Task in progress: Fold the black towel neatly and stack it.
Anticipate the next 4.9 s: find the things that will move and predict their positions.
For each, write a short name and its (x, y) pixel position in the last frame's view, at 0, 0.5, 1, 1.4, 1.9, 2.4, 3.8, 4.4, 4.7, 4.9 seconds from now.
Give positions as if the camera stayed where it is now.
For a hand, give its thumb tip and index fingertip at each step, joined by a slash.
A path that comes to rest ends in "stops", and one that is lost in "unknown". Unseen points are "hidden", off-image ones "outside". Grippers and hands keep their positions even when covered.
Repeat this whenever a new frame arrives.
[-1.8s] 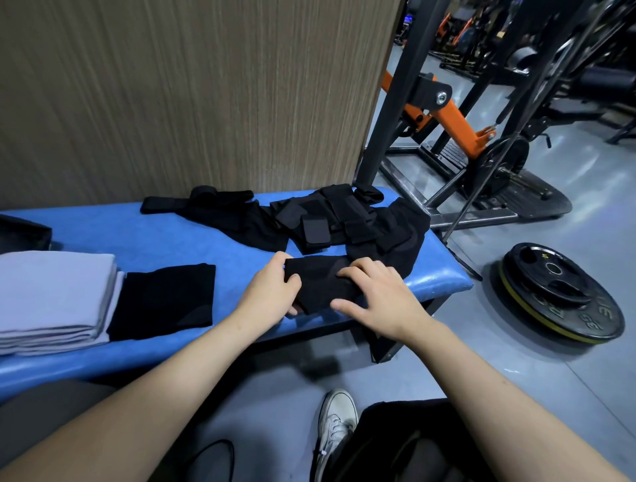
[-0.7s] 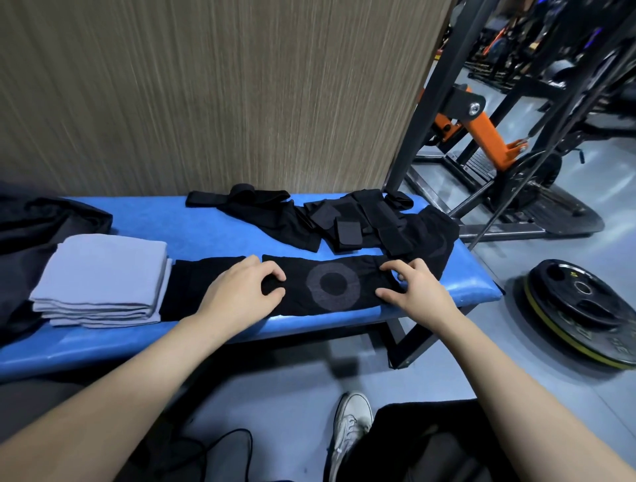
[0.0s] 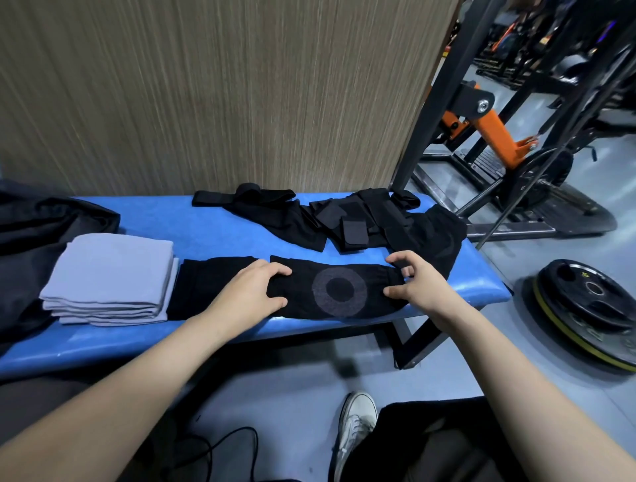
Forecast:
black knee sleeve with gray ring: (336, 290) (341, 296) (346, 290) (334, 292) (309, 289) (323, 291) (237, 275) (233, 284) stops
left hand: (286, 297)/(291, 266) (287, 294)/(292, 264) (292, 291)/(296, 260) (292, 294)/(296, 260) (273, 285)/(293, 255) (298, 286)/(304, 276) (203, 278)/(209, 253) (216, 287)/(226, 264) (230, 284)/(240, 254) (227, 290)/(234, 254)
right hand: (386, 292)/(387, 263) (393, 305)/(386, 289) (400, 289)/(393, 265) (357, 278)/(348, 253) (297, 300)/(286, 259) (347, 281)/(342, 268) (264, 279)/(258, 258) (258, 280)/(256, 259) (253, 296)/(244, 261) (252, 300)/(243, 263)

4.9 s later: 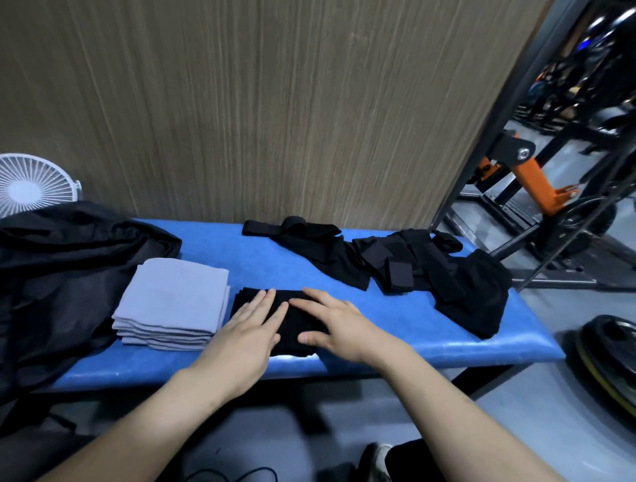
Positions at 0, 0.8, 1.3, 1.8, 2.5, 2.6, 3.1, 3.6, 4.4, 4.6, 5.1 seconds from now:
black knee sleeve with gray ring: (280, 321) (262, 317) stops
black knee sleeve with gray ring: (477, 292) (477, 292) (477, 292) (483, 292) (457, 331) (433, 334) (409, 340) (409, 344) (415, 330) (411, 331) (407, 336)
left hand: (279, 324)/(287, 288) (304, 313)/(317, 298) (421, 321)/(427, 305) (465, 339)/(468, 310) (404, 342)/(409, 340) (387, 342)/(392, 341) (373, 347)/(369, 341) (360, 345)/(366, 336) (360, 336)/(354, 301) (359, 328)/(356, 297) (358, 338)/(354, 301)
right hand: (299, 335)/(291, 297) (344, 324)/(339, 300) (464, 339)/(463, 318) (489, 340)/(488, 334) (442, 365)/(443, 340) (440, 359)/(443, 337) (457, 348)/(461, 320) (469, 353)/(475, 324) (487, 330)/(474, 305) (476, 333)/(463, 312) (460, 315)/(451, 300)

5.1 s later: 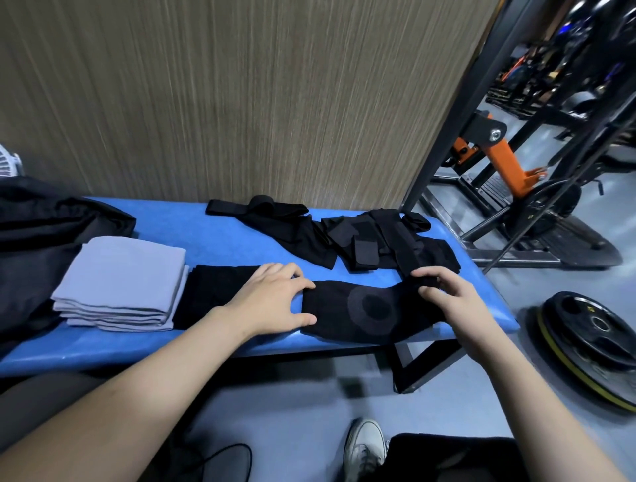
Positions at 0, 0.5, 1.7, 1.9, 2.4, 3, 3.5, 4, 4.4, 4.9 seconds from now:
black knee sleeve with gray ring: (370, 312) (341, 312) (340, 310) (342, 311) (356, 299) (291, 277) (234, 284) (235, 289) (236, 292) (227, 288)
left hand: (319, 315)/(318, 279) (319, 317)/(315, 276) (317, 308)/(318, 283) (318, 313)/(322, 287) (327, 303)/(336, 276) (266, 266)/(273, 251) (206, 273)/(213, 252) (225, 291)/(232, 259) (225, 304)/(232, 266) (284, 271)/(283, 263)
right hand: (419, 290)/(410, 276) (336, 286)/(329, 275) (363, 319)/(363, 298) (365, 315)/(362, 290) (374, 306)/(361, 276) (311, 283)/(309, 259) (250, 289)/(252, 265) (255, 302)/(252, 270) (256, 304)/(255, 273) (316, 287)/(315, 277)

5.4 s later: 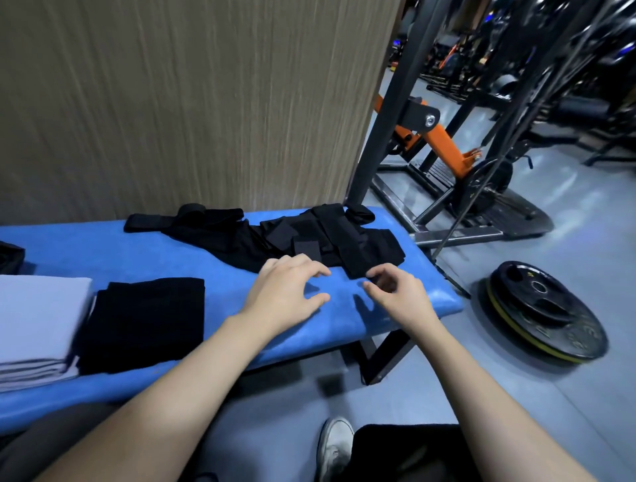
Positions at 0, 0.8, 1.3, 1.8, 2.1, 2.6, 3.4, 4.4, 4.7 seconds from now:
black knee sleeve with gray ring: (382, 248) (382, 260) (396, 238) (451, 211) (443, 202) (305, 272) (297, 314) stops
left hand: (332, 292)/(334, 268) (378, 280)/(384, 245) (379, 251)/(385, 220) (385, 212)/(423, 189) (368, 186)/(404, 164) (231, 281)/(247, 267) (241, 329)/(245, 316) (244, 319)/(242, 297) (243, 317)/(243, 296)
right hand: (366, 286)/(370, 280) (378, 263)/(379, 252) (414, 241)/(413, 221) (502, 223)/(507, 198) (520, 230)/(527, 203) (375, 282)/(363, 265) (363, 303)/(347, 291) (369, 302)/(363, 291) (360, 293)/(351, 285)

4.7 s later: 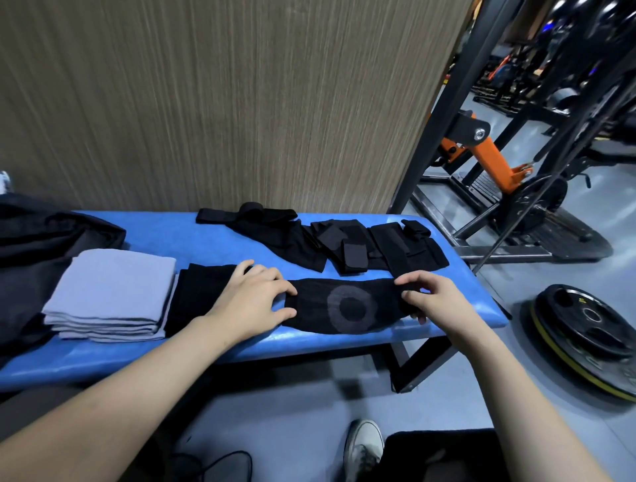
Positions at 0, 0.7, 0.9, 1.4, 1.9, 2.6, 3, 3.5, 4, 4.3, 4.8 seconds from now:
black knee sleeve with gray ring: (350, 306) (316, 307) (310, 304) (313, 304) (314, 301) (330, 277) (329, 266) (227, 269) (211, 289) (208, 291) (215, 295)
left hand: (298, 305)/(298, 287) (296, 305)/(297, 275) (283, 284)/(295, 262) (300, 299)/(301, 284) (301, 301)/(301, 282) (308, 284)/(312, 258) (304, 266)/(314, 244) (207, 267)/(219, 249) (194, 289)/(202, 266) (201, 283)/(208, 254) (207, 304)/(213, 276)
right hand: (407, 295)/(398, 287) (313, 298)/(301, 287) (303, 301)/(299, 278) (345, 304)/(343, 290) (331, 302)/(330, 276) (341, 288)/(334, 254) (350, 283)/(345, 250) (274, 278)/(268, 258) (258, 294)/(252, 278) (256, 284)/(253, 266) (243, 307)/(241, 280)

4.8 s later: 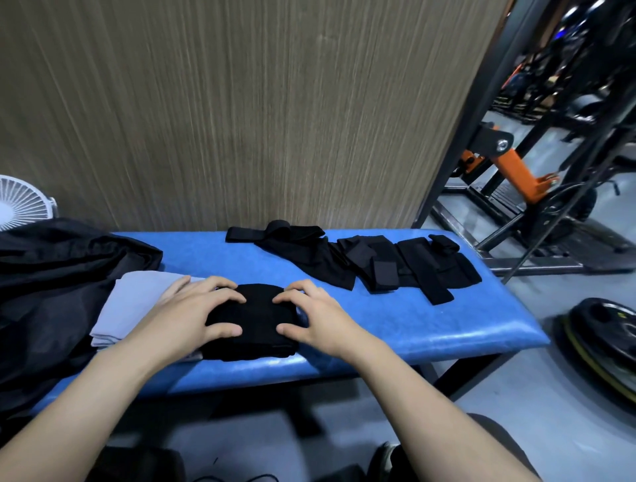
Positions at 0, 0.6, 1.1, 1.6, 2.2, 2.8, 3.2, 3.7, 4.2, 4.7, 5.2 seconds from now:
black knee sleeve with gray ring: (313, 257) (313, 257) (329, 260) (341, 247) (397, 239) (407, 321) (401, 320) (403, 323) (402, 326) (376, 326) (378, 325)
left hand: (243, 326)/(247, 296) (256, 275)/(253, 263) (323, 276)/(326, 254) (320, 259)/(323, 241) (316, 227)/(343, 216) (353, 337)/(361, 321) (349, 325)/(350, 302) (351, 325)/(351, 301) (359, 327)/(356, 299) (356, 331)/(351, 279) (359, 320)/(354, 302)
right hand: (277, 328)/(274, 300) (328, 296)/(329, 280) (347, 286)/(349, 271) (355, 246)/(354, 249) (464, 258)/(453, 262) (454, 326)/(441, 312) (444, 320)/(444, 304) (459, 323)/(451, 309) (440, 315)/(424, 294) (364, 326)/(357, 293) (394, 315)/(390, 304)

